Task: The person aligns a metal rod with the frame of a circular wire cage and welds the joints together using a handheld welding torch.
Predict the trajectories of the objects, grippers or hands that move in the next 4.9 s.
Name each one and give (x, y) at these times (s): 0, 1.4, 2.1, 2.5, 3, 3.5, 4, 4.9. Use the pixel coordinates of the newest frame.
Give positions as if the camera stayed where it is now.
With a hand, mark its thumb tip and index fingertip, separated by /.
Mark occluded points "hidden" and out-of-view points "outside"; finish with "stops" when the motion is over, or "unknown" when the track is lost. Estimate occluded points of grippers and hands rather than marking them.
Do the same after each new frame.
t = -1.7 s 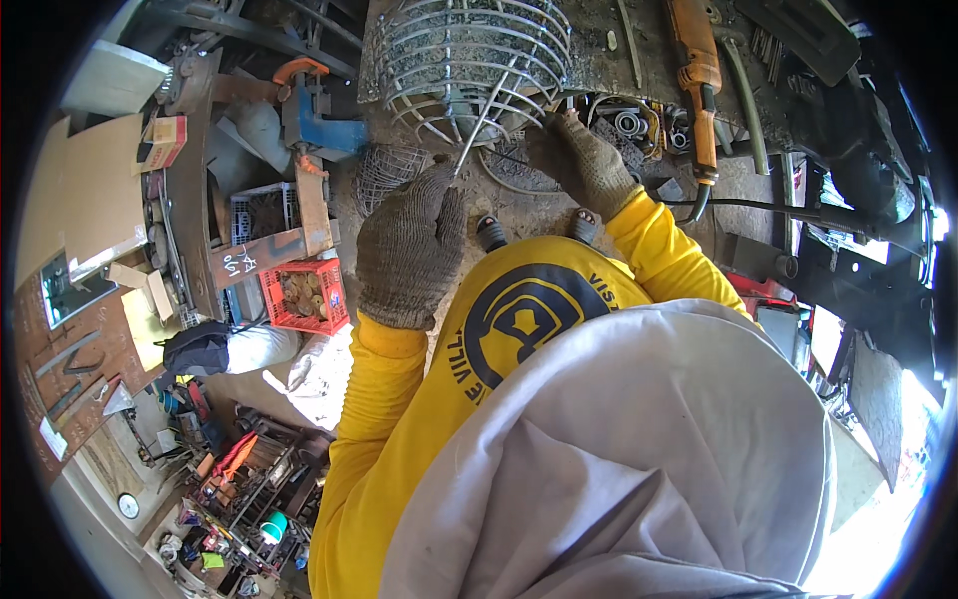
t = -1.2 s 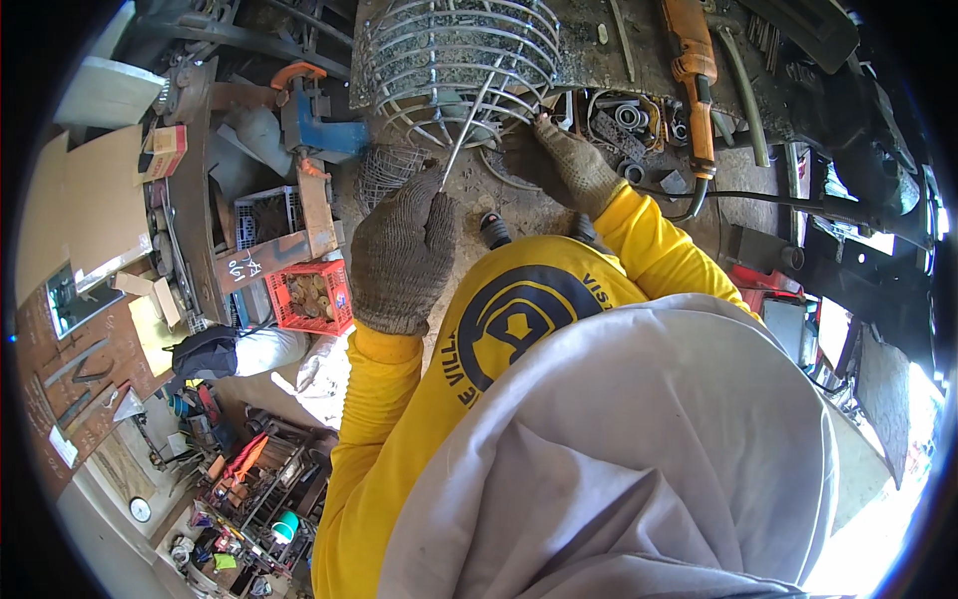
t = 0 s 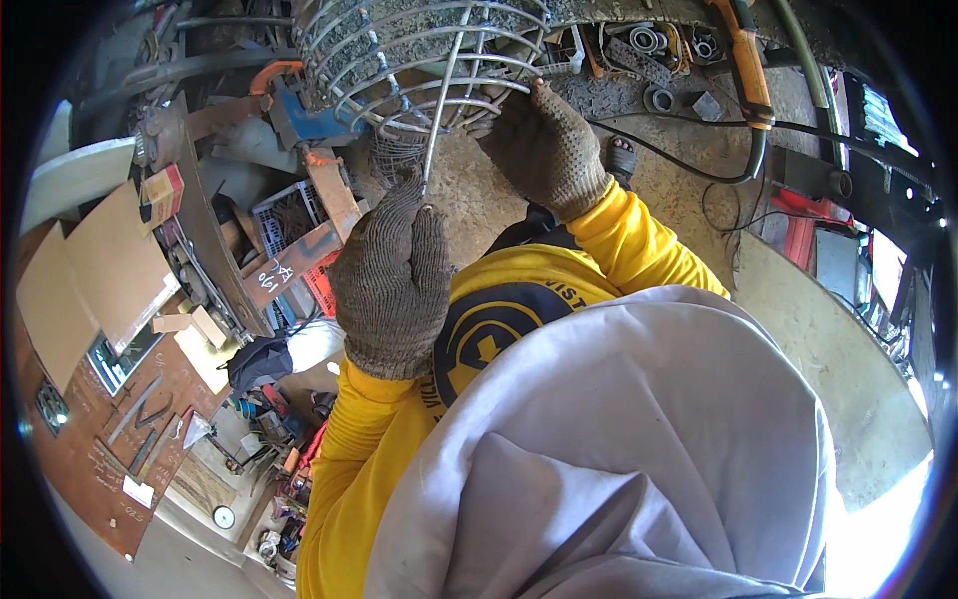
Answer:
thin metal rod: (445, 93) (436, 101) (430, 109) (428, 112) (426, 112) (429, 101) stops
left hand: (429, 216)/(414, 189) (418, 206)/(407, 172) (416, 199)/(407, 168) (418, 204)/(409, 176) (404, 205)/(406, 169) (408, 202)/(403, 169) (401, 203)/(402, 166) (402, 197)/(398, 163)
right hand: (547, 78)/(498, 64) (490, 122)/(537, 97) (478, 109)/(529, 82) (464, 118)/(524, 78) (462, 119)/(521, 77) (462, 117)/(523, 93) stops

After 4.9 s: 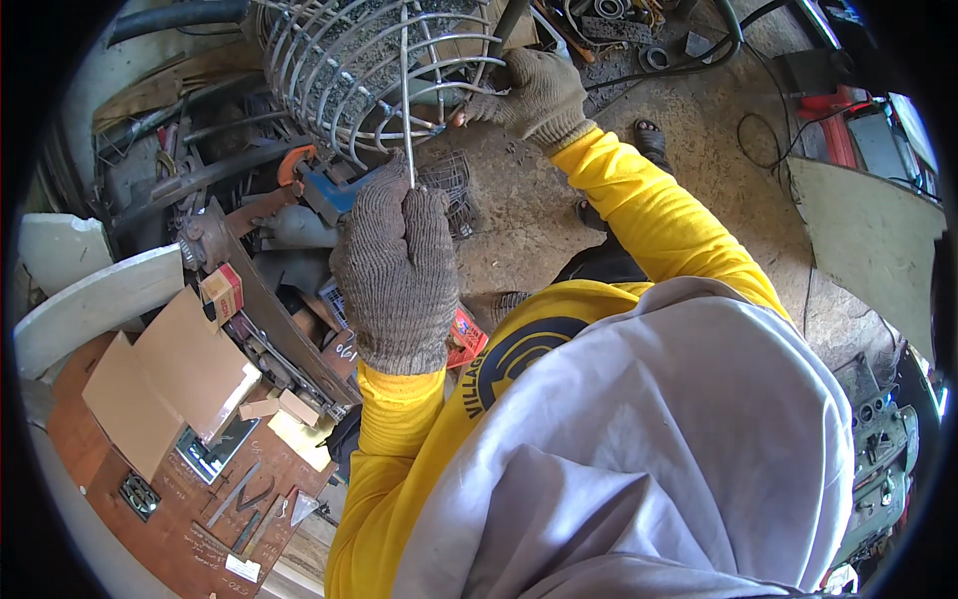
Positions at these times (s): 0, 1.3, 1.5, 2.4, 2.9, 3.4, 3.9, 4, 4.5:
left hand: (414, 196)/(401, 166) (413, 196)/(400, 167) (415, 195)/(401, 168) (412, 194)/(402, 169) (418, 192)/(404, 165) (423, 189)/(408, 161) (428, 212)/(407, 185) (431, 213)/(410, 185) (433, 202)/(409, 181)
right hand: (458, 123)/(506, 79) (456, 124)/(494, 69) (458, 122)/(493, 66) (456, 122)/(495, 68) (456, 123)/(499, 67) (500, 25)/(495, 36) (481, 56)/(468, 59) (481, 55)/(467, 62) (491, 38)/(478, 60)

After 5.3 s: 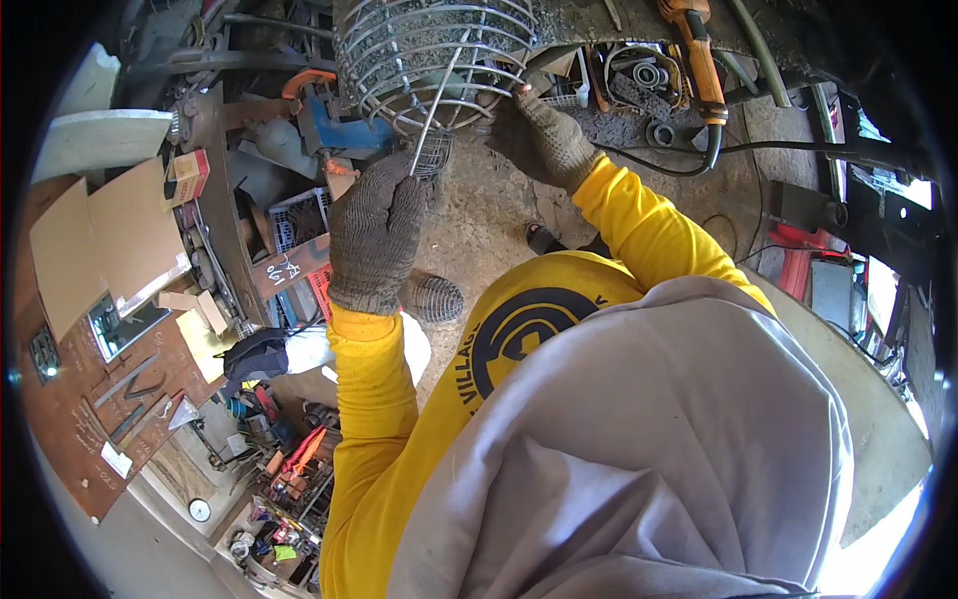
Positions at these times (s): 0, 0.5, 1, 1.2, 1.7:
right hand: (527, 86)/(486, 82) (528, 90)/(490, 79) (525, 87)/(481, 81) (550, 95)/(498, 106) (861, 178)/(871, 182)

